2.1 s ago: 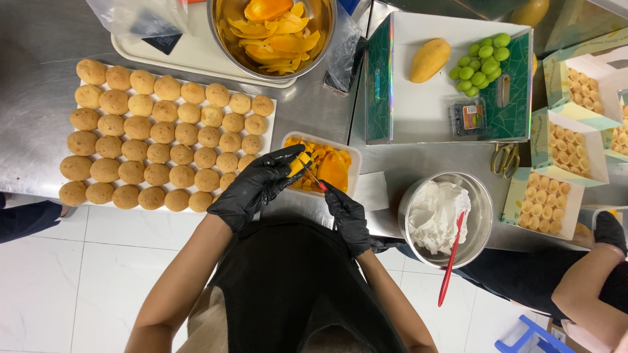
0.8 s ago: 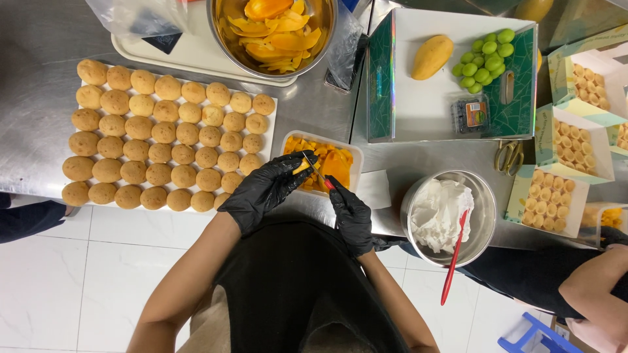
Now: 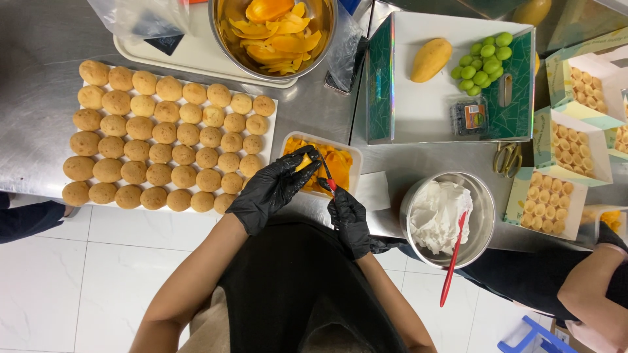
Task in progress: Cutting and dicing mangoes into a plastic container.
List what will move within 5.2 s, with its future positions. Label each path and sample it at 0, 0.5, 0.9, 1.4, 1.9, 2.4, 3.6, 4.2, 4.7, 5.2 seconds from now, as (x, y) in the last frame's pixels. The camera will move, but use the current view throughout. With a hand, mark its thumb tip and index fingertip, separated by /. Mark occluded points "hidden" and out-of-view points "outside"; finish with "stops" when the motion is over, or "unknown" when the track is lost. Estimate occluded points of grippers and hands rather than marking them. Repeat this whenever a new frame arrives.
red-handled paring knife: (330, 178) (320, 180) (317, 179) (326, 177) (369, 168) (365, 167) (360, 178) (348, 189) (337, 192) (335, 184)
large peeled mango piece: (338, 167) (338, 167) (338, 167) (338, 167) (336, 180) (337, 177) (334, 166) (327, 144) (321, 148) (319, 154)
left hand: (293, 159)/(307, 151) (298, 160)/(309, 148) (301, 163)/(313, 151) (301, 171)/(305, 153) (332, 172)/(342, 166) (338, 174)/(339, 172) (338, 149)/(344, 144) (314, 118)/(325, 112) (305, 120)/(317, 113) (306, 126)/(318, 122)
right hand: (337, 194)/(331, 205) (331, 198)/(327, 190) (325, 197)/(326, 186) (332, 191)/(336, 174) (373, 185)/(368, 176) (368, 183)/(361, 172) (363, 194)/(349, 192) (349, 206)/(342, 193) (336, 208)/(330, 197) (336, 199)/(336, 187)

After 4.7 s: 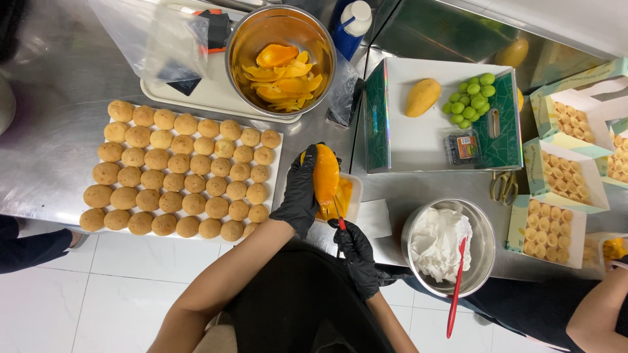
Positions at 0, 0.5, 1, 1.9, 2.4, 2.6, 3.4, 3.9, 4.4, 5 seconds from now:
red-handled paring knife: (341, 220) (339, 212) (339, 198) (339, 186) (326, 215) (326, 213) (326, 198) (329, 186) (331, 183) (319, 216)
large peeled mango piece: (326, 176) (324, 182) (321, 191) (310, 192) (303, 170) (305, 172) (307, 192) (305, 198) (300, 192) (294, 175)
left hand: (312, 152)/(322, 147) (312, 157)/(323, 155) (312, 168)/(319, 162) (307, 169)/(314, 165) (289, 146)/(294, 141) (293, 148)/(299, 143) (301, 166)/(308, 166) (303, 171)/(313, 172) (299, 165)/(309, 163) (279, 143)/(286, 137)
right hand: (340, 234)/(334, 224) (340, 227)/(340, 215) (339, 211)/(340, 200) (345, 204)/(345, 189) (332, 233)/(330, 221) (331, 228)/(330, 218) (326, 208)/(326, 195) (329, 197)/(328, 182) (336, 200)/(335, 185) (324, 229)/(320, 222)

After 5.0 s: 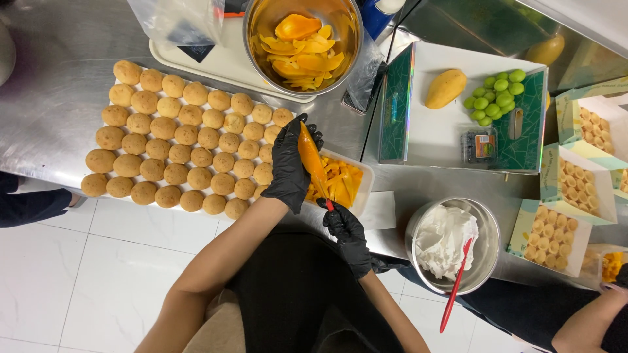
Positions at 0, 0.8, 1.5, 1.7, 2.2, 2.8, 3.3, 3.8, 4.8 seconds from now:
large peeled mango piece: (310, 159) (321, 174) (325, 182) (326, 186) (312, 181) (313, 170) (318, 175) stops
left hand: (296, 123)/(304, 118) (314, 142)/(328, 139) (313, 151)/(333, 149) (309, 153)/(333, 155) (301, 152)/(316, 154) (297, 141)/(318, 142) (296, 148)/(324, 151) (298, 153)/(323, 157) (310, 169)/(320, 169)
right hand: (332, 216)/(327, 207) (334, 200)/(332, 188) (329, 198)/(335, 181) (331, 200)/(333, 182) (341, 217)/(333, 221) (331, 215)/(329, 204) (331, 206)/(328, 197) (328, 208)/(326, 190) (333, 204)/(335, 193)

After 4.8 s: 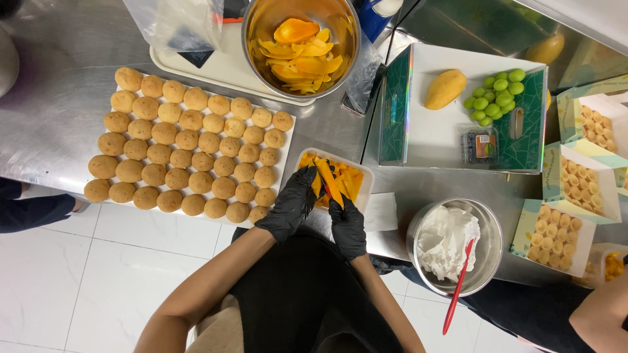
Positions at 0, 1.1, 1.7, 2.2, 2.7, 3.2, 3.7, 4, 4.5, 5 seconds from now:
red-handled paring knife: hidden (337, 203) (330, 197) (333, 198) (330, 192) (328, 190) (329, 190) (329, 192) (329, 186) (329, 200)
left hand: (309, 171)/(319, 171) (313, 182)/(323, 175) (314, 180)/(326, 178) (312, 175)/(325, 171) (316, 180)/(330, 178) (313, 178)/(323, 175) (313, 181)/(319, 181) (306, 175)/(314, 176) (317, 201)/(323, 190) (308, 176)/(317, 171)
right hand: (332, 205)/(335, 195) (348, 219)/(344, 206) (344, 220)/(339, 205) (341, 216)/(339, 201) (338, 208)/(338, 194) (337, 207)/(337, 188) (335, 205)/(334, 186) (336, 208)/(336, 187) (336, 204)/(337, 184) (339, 220)/(336, 206)

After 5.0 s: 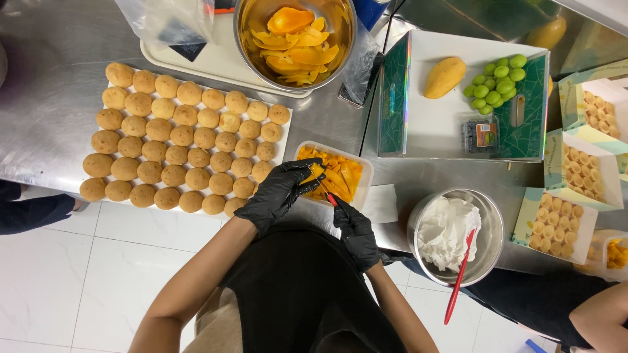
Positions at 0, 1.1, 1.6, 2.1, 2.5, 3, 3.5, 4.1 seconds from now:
red-handled paring knife: (328, 194) (328, 183) (328, 186) (330, 189) (325, 195) (322, 188) (357, 181) (361, 185)
left hand: (305, 170)/(314, 165) (310, 167)/(318, 166) (305, 164)/(312, 161) (303, 170)/(312, 164) (305, 170)/(314, 161) (307, 176)/(312, 165) (316, 189)/(322, 186) (319, 189)/(324, 187)
right hand: (337, 214)/(335, 200) (336, 201)/(334, 188) (335, 203)/(335, 188) (337, 209)/(335, 193) (332, 213)/(331, 200) (328, 203)/(329, 186) (363, 195)/(355, 189) (367, 202)/(360, 196)

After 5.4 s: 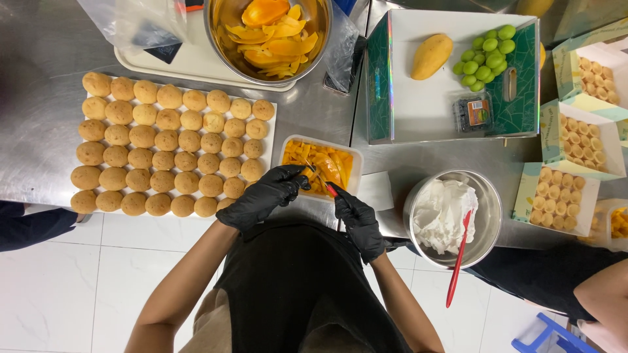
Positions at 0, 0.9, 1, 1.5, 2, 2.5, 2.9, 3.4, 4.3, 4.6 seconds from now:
long mango strip: (306, 174) (288, 182) (290, 182) (295, 186) (288, 178) (286, 188) (290, 190) (291, 183) (291, 176) (297, 173)
left hand: (304, 179)/(311, 175) (297, 169)/(302, 171) (300, 171)/(303, 178) (303, 177)/(312, 174) (294, 170)/(302, 162) (293, 174)/(302, 169) (296, 173)/(308, 173) (299, 175)/(305, 182) (292, 178)/(299, 164) (294, 175)/(304, 165)
right hand: (341, 206)/(336, 190) (334, 204)/(330, 190) (333, 206)/(328, 191) (328, 197)/(326, 182) (330, 204)/(328, 188) (328, 207)/(327, 189) (326, 200)/(326, 181) (333, 206)/(330, 191) (330, 203)/(328, 188) (327, 204)/(323, 190)

